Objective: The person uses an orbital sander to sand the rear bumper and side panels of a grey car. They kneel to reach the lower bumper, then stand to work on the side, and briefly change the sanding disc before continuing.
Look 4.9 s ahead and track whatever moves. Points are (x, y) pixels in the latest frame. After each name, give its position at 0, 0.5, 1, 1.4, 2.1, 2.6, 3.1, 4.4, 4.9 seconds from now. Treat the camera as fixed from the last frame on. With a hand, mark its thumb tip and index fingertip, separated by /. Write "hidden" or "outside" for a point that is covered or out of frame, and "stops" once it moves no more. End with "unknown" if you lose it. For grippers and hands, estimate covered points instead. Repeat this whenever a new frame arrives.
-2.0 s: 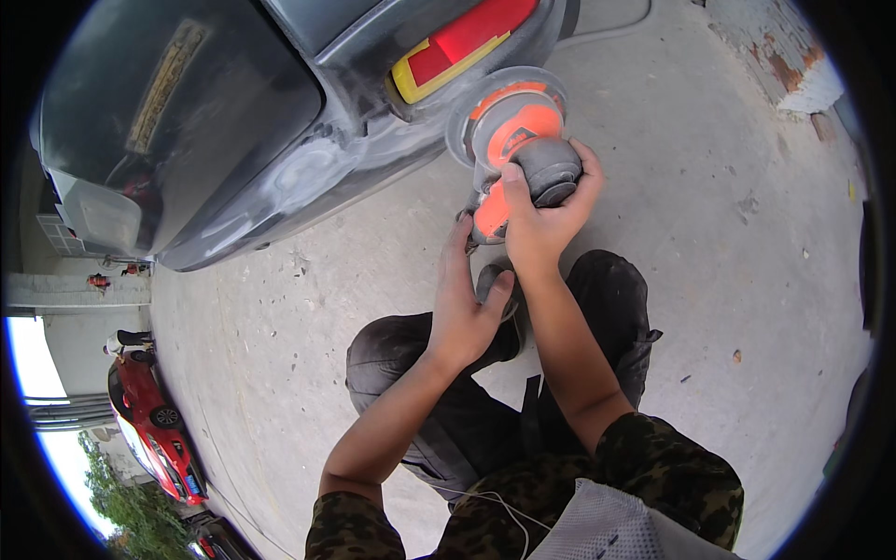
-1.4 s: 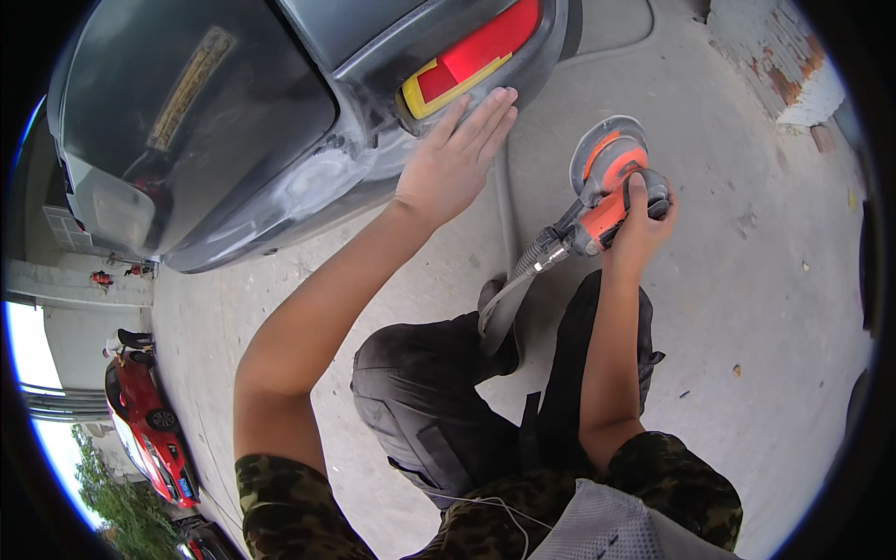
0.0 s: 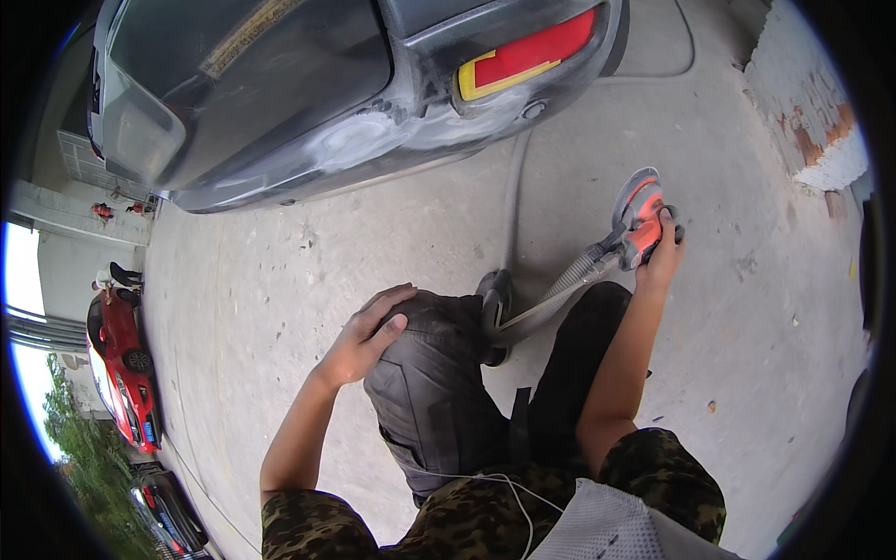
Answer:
orange and grey orbital sander with hose: (640, 220) (572, 175) (540, 164) (536, 164) (534, 159) (532, 159) (530, 162) (641, 228) (637, 264)
left hand: (406, 317)/(409, 301) (530, 324)/(507, 262) (577, 315)/(569, 274) (580, 314)/(570, 278) (589, 316)/(577, 278) (589, 315)/(578, 280) (590, 313)/(582, 282) (554, 164)/(580, 117) (403, 288)/(430, 280)
right hand: (665, 210)/(666, 210) (558, 191)/(617, 140) (517, 180)/(562, 118) (513, 173)/(561, 115) (512, 167)/(559, 104) (509, 169)/(556, 105) (507, 170)/(551, 106) (649, 227)/(685, 205) (652, 251)/(675, 237)

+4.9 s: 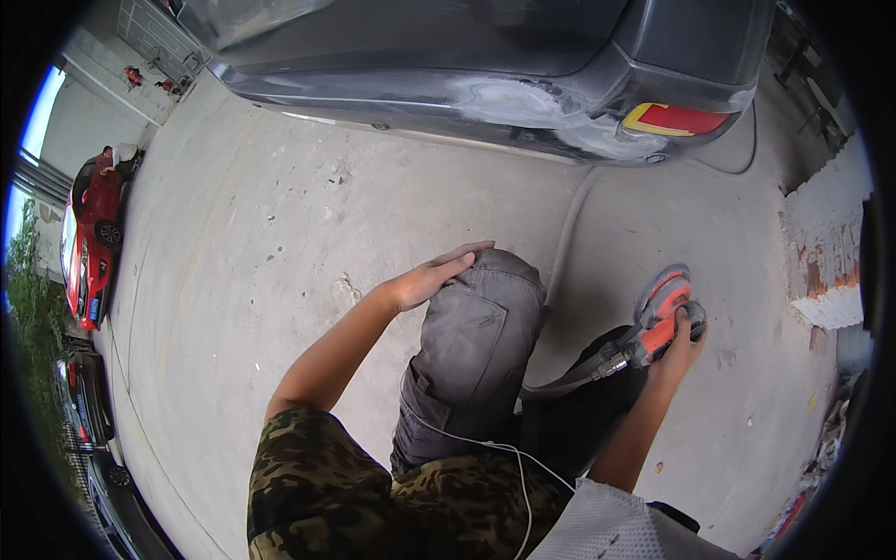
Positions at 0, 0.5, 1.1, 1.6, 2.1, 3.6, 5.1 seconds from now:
orange and grey orbital sander with hose: (664, 314) (585, 294) (572, 313) (572, 311) (565, 307) (513, 255) (386, 161)
left hand: (468, 255)/(485, 258) (398, 272)/(428, 270) (513, 143)/(508, 96) (390, 289)/(412, 295) (367, 244)/(382, 230) (340, 102)/(324, 73) (335, 108)/(345, 86)
right hand: (683, 307)/(698, 304) (598, 291)/(619, 278) (581, 308)/(603, 299) (580, 308)/(601, 297) (574, 299)/(594, 289) (518, 259)/(562, 264) (370, 176)/(400, 177)

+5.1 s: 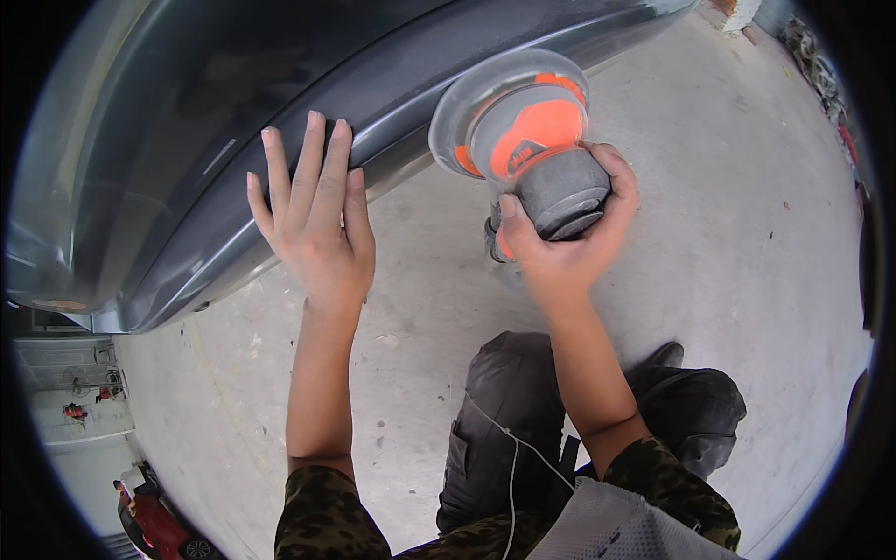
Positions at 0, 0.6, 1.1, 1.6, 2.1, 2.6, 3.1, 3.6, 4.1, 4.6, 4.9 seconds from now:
orange and grey orbital sander with hose: (532, 151) (464, 180) (478, 173) (485, 159) (649, 143) (667, 162) (649, 173) (596, 173) (599, 188) (605, 183) (604, 178)
left hand: (350, 170)/(340, 125) (307, 197)/(282, 153) (305, 202)/(280, 157) (307, 200)/(278, 156) (408, 143)/(439, 74) (425, 142)/(474, 121) (473, 302)/(468, 291) (428, 310)/(397, 270) (267, 242)/(228, 223) (248, 254)/(203, 251) (288, 235)/(250, 220)
right hand: (509, 197)/(598, 140) (442, 247)/(513, 182) (455, 231)/(540, 173) (461, 216)/(553, 160) (651, 152)/(697, 156) (681, 163)/(702, 175) (665, 172)/(691, 176) (605, 173)/(642, 161) (616, 175)/(640, 169) (619, 171)/(637, 167) (617, 167)/(641, 160)

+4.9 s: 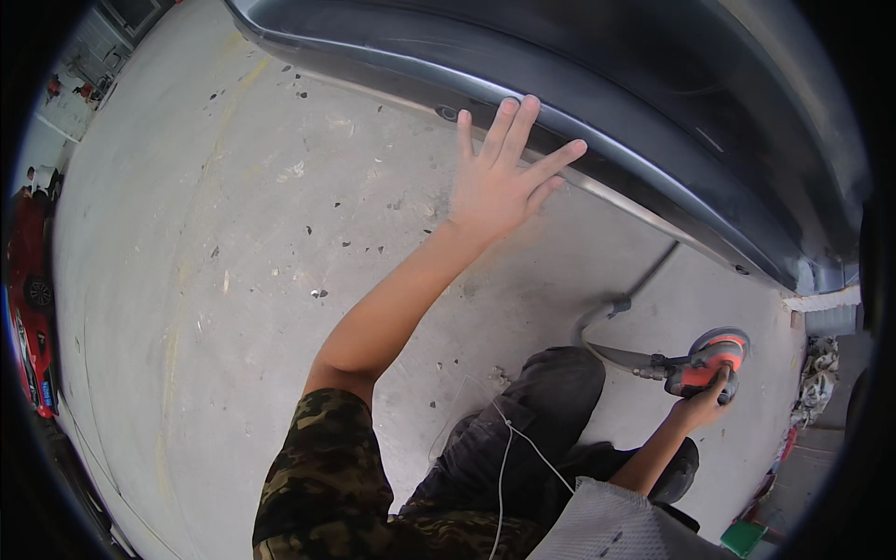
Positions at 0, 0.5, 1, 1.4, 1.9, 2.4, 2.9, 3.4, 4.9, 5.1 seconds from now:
orange and grey orbital sander with hose: (711, 364) (755, 398) (743, 383) (743, 381) (739, 377) (741, 378) (739, 373) (741, 377) (729, 357) (721, 355)
left hand: (554, 183)/(578, 143) (457, 110)/(424, 53) (544, 158)/(562, 106) (430, 82)/(398, 29) (497, 110)/(483, 56) (452, 82)/(420, 31) (450, 89)/(428, 36) (539, 132)/(500, 70) (529, 125)/(493, 56) (522, 110)/(518, 59)
right hand: (730, 368)/(732, 372) (769, 403)/(774, 410) (762, 385)/(762, 382) (760, 383)/(759, 380) (758, 377)/(757, 370) (759, 379)/(756, 374) (757, 371)/(754, 367) (760, 378)/(757, 372) (711, 399)/(750, 362) (700, 397)/(747, 359)

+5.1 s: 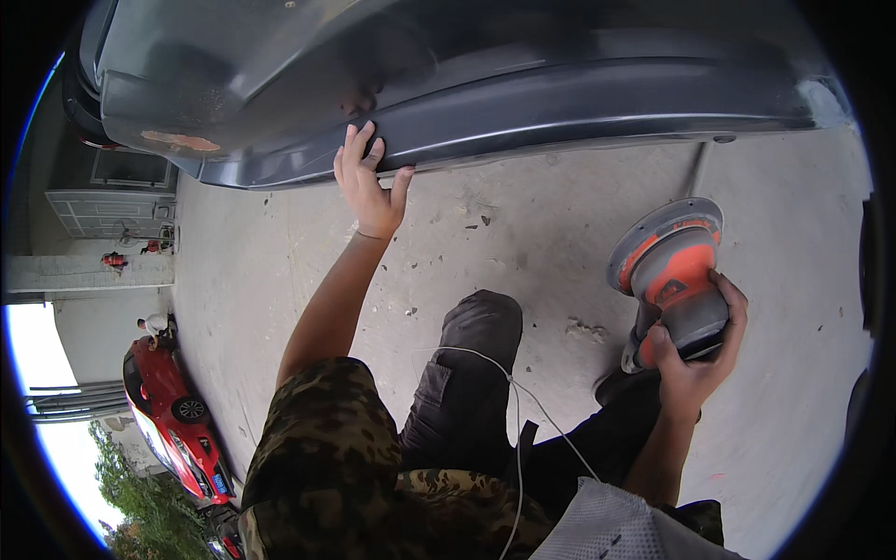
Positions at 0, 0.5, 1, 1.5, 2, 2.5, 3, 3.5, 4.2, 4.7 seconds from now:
orange and grey orbital sander with hose: (675, 280) (458, 247) (475, 198) (472, 197) (454, 195) (461, 194) (442, 197) (374, 191) (462, 202) (415, 256)
left hand: (412, 162)/(380, 141) (321, 171)/(306, 167) (310, 171)/(296, 142) (310, 172)/(296, 142) (313, 171)/(296, 142) (311, 172)/(298, 142) (320, 166)/(301, 140) (313, 166)/(303, 140) (338, 158)/(306, 136) (305, 160)/(267, 166)
right hand: (658, 332)/(720, 274) (446, 280)/(461, 264) (458, 222)/(489, 215) (451, 220)/(482, 216) (440, 220)/(460, 212) (444, 219)/(474, 212) (430, 219)/(448, 210) (378, 219)/(370, 205) (456, 216)/(484, 199) (426, 288)/(409, 255)

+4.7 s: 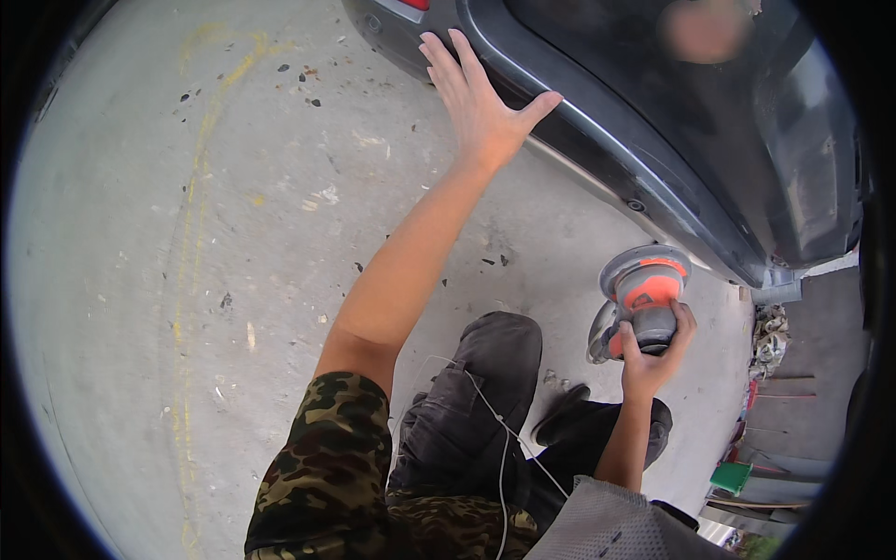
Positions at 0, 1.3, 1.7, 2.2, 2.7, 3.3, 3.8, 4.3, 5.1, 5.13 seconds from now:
orange and grey orbital sander with hose: (645, 297) (538, 124) (538, 118) (533, 119) (547, 134) (521, 130) (518, 138) (541, 137) (551, 148) (546, 145)
left hand: (558, 97)/(447, 30) (580, 269)/(577, 243) (583, 266)/(580, 242) (584, 274)/(583, 254) (584, 273)/(581, 247) (575, 275)/(575, 254) (574, 277)/(574, 254) (584, 274)/(575, 242) (585, 274)/(578, 249) (585, 274)/(578, 249)
right hand: (625, 328)/(673, 300) (502, 151)/(550, 95) (505, 149)/(553, 95) (499, 152)/(545, 93) (512, 158)/(562, 110) (481, 162)/(525, 105) (486, 168)/(524, 113) (505, 164)/(554, 115) (516, 174)/(565, 128) (512, 174)/(560, 126)

